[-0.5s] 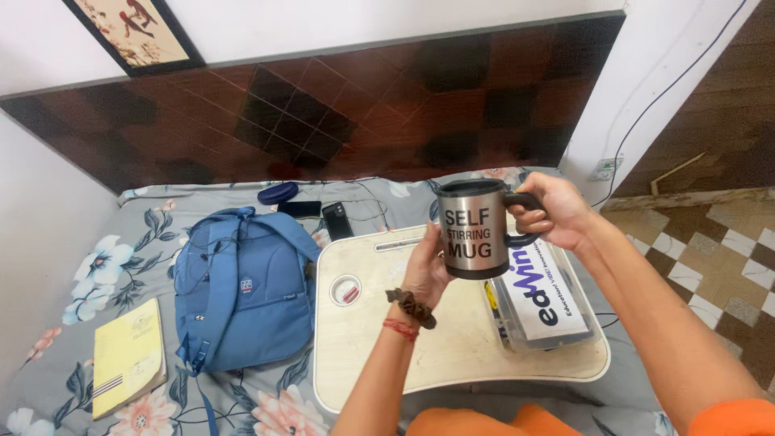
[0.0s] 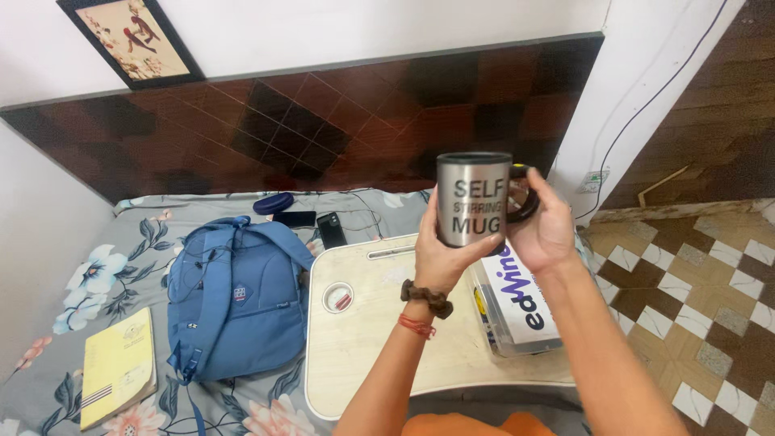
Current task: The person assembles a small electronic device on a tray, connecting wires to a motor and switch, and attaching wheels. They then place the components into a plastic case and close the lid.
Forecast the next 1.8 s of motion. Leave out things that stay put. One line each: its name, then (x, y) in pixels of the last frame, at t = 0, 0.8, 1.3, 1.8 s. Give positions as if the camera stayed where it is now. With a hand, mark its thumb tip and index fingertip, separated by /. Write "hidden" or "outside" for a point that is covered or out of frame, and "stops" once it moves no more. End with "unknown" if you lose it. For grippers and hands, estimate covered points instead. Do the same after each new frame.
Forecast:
steel self-stirring mug with black handle: (473, 201) (512, 205) (514, 217) (503, 222)
left hand: (496, 238)/(449, 182) (533, 256)/(469, 184) (535, 269)/(474, 196) (529, 267)/(470, 196)
right hand: (537, 172)/(519, 176) (580, 188)/(558, 178) (582, 198)/(560, 192) (588, 197)/(560, 189)

